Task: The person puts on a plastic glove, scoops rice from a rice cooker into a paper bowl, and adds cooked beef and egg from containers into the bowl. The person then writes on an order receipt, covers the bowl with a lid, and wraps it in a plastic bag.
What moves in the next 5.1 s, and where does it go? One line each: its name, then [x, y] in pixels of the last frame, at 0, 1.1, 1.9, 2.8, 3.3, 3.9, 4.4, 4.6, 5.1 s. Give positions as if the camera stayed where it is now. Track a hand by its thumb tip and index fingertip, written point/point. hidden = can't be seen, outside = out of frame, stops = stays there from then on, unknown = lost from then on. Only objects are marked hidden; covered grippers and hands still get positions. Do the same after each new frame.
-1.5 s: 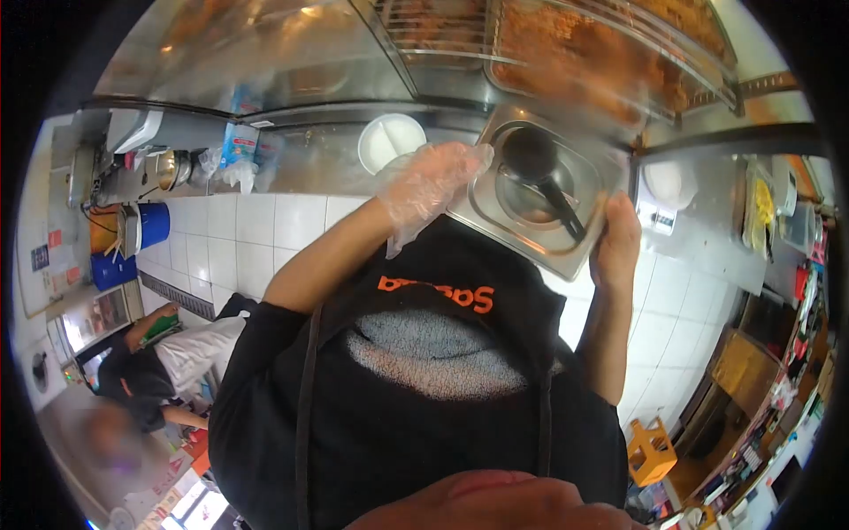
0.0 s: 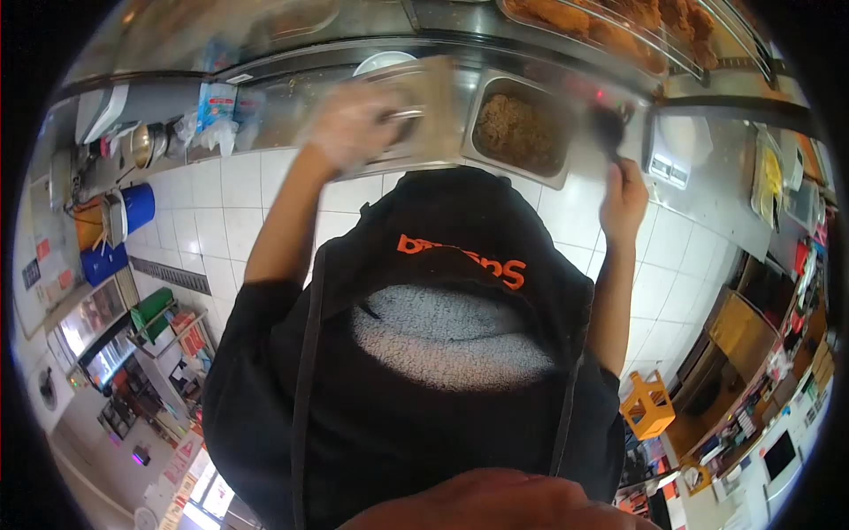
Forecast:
steel pan lid: [398, 117] [305, 118] stops
black ladle: [609, 135] [509, 134] [533, 138] [598, 125] [577, 128] [571, 121] [454, 78] [421, 80] [421, 79]
white paper bowl with divider: [385, 64] [385, 64] [385, 64] [385, 64] [385, 64] [385, 64] [371, 112] [384, 108] [400, 102]
left hand: [397, 117]/[403, 108] [479, 118]/[481, 81] [454, 108]/[455, 73] [375, 114]/[376, 109] [377, 117]/[362, 116] [377, 128]/[361, 116] [383, 136]/[363, 112] [373, 127]/[368, 126] [353, 131]/[356, 136]
right hand: [612, 165]/[610, 162] [530, 147]/[524, 144] [546, 140]/[539, 137] [621, 141]/[605, 134] [597, 148]/[584, 141] [590, 135]/[577, 129] [482, 86]/[476, 81] [440, 103]/[429, 93] [443, 102]/[435, 90]

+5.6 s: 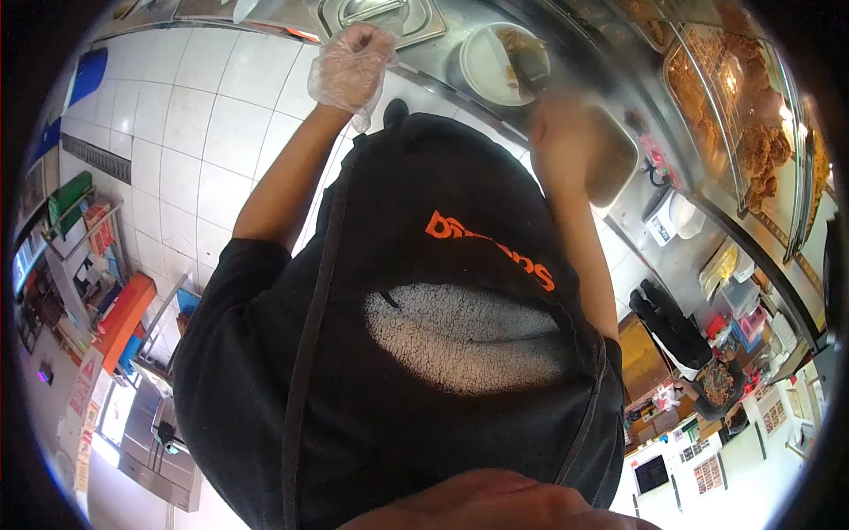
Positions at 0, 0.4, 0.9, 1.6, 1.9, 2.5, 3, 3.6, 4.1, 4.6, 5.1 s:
steel pan of cooked beef: [604, 155] [604, 155] [604, 155] [604, 155] [604, 155] [604, 155] [604, 155] [604, 172] [747, 181] [746, 87] hidden
steel pan lid: [382, 13] [382, 13] [372, 12] [376, 7] [340, 18] [607, 164] [622, 182] [612, 173] [772, 185] [767, 94] hidden
black ladle: [533, 73] [517, 83] [564, 54] [638, 126] [621, 174] [662, 217] [622, 188] [618, 165] [781, 189] [775, 98] hidden
left hand: [390, 38]/[387, 48] [349, 16]/[340, 20] [345, 7]/[332, 4] [378, 18]/[367, 8] [338, 19]/[327, 10] [596, 154]/[601, 147] [568, 148]/[557, 124] [548, 152]/[548, 155] [730, 138]/[707, 121] [636, 101]/[626, 86] [401, 27]/[398, 24]
right hand: [548, 112]/[546, 91] [551, 122]/[541, 99] [567, 94]/[563, 76] [634, 171]/[641, 158] [622, 207]/[625, 198] [643, 243]/[651, 239] [630, 224]/[644, 215] [625, 212]/[628, 208] [769, 255]/[770, 247] [772, 133]/[773, 130] unknown

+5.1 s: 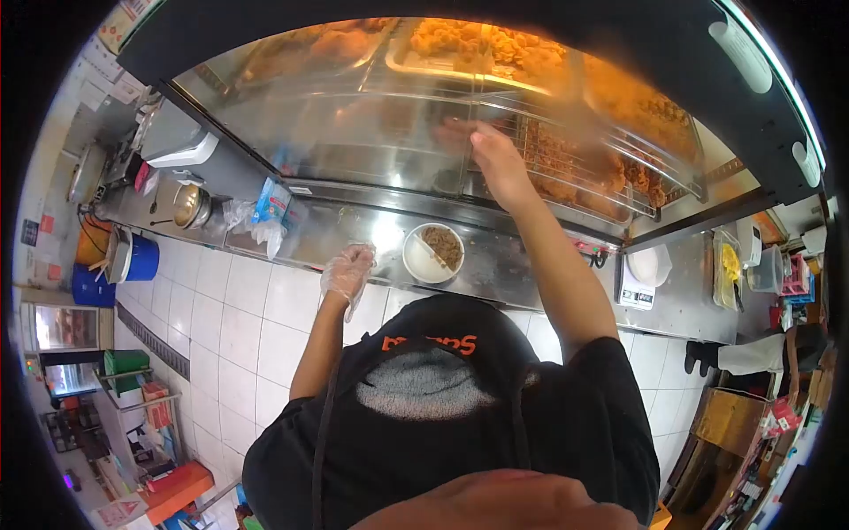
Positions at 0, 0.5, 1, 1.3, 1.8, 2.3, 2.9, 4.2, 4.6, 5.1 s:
white paper bowl with divider: [434, 253] [434, 253] [434, 253] [434, 253] [491, 299] [690, 408] [777, 419] [729, 297] [752, 306] [752, 306]
sliding glass warmer door: [365, 126] [561, 166] [602, 172] [612, 171] [603, 161] [603, 161] hidden hidden hidden hidden
left hand: [370, 253]/[370, 250] [360, 248]/[361, 246] [412, 249]/[411, 254] [408, 249]/[408, 251] [470, 286]/[457, 277] [690, 386]/[688, 377] [793, 395]/[793, 389] [725, 293]/[721, 291] [754, 297]/[747, 291] [786, 376]/[780, 380]
right hand: [471, 135]/[453, 123] [569, 162]/[564, 158] [579, 149]/[634, 139] [607, 160]/[659, 156] [625, 390]/[642, 385] [588, 463]/[581, 456] [590, 473]/[585, 472] [680, 443]/[675, 445] [708, 428]/[705, 431] [764, 389]/[767, 383]

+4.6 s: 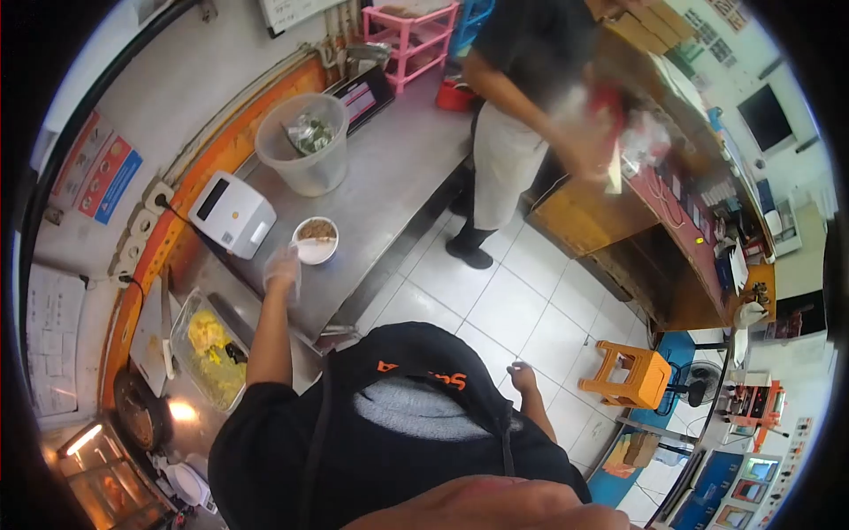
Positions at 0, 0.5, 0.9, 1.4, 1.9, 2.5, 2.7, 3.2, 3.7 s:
left hand: [295, 246]/[288, 251] [441, 294]/[470, 279] [491, 304]/[510, 297] [520, 319]/[531, 314] [468, 332]/[472, 323] [510, 303]/[524, 272] [501, 255]/[517, 211] unknown
right hand: [506, 368]/[513, 365] [472, 313]/[476, 281] [501, 319]/[503, 318] [518, 324]/[517, 317] [580, 324]/[561, 349] [516, 345]/[501, 348] [680, 399]/[670, 382] unknown

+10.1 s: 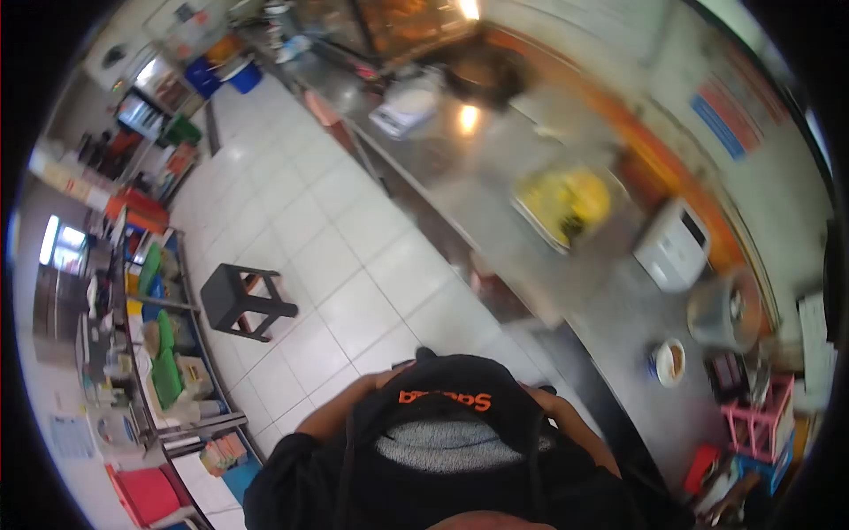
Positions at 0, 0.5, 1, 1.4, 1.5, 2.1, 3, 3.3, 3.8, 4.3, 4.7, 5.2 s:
printed order receipt: hidden outside outside outside outside [239, 45] [635, 457] [704, 420] [672, 340] [526, 167] [525, 153] [532, 145]
black egg serving spoon: [572, 229] [572, 229] [572, 229] [572, 229] [572, 229] [572, 229] [572, 229] [572, 229] [572, 229] [572, 229] [567, 216] [569, 195]
left hand: [411, 386]/[412, 376] [312, 351]/[308, 359] [276, 289]/[277, 292] [261, 173]/[258, 175] [259, 126]/[258, 124] [221, 65]/[232, 34] [584, 439]/[666, 449] [683, 424]/[712, 410] [667, 351]/[670, 324] [566, 212]/[535, 166] [551, 199]/[528, 159] [541, 180]/[530, 142]
right hand: [517, 383]/[506, 388] [388, 147]/[386, 147] outside outside outside [231, 64]/[233, 33] [561, 457]/[624, 474] [588, 472]/[601, 469] [572, 501]/[583, 496] [629, 286]/[630, 280] [571, 229]/[578, 231] [578, 199]/[581, 201]

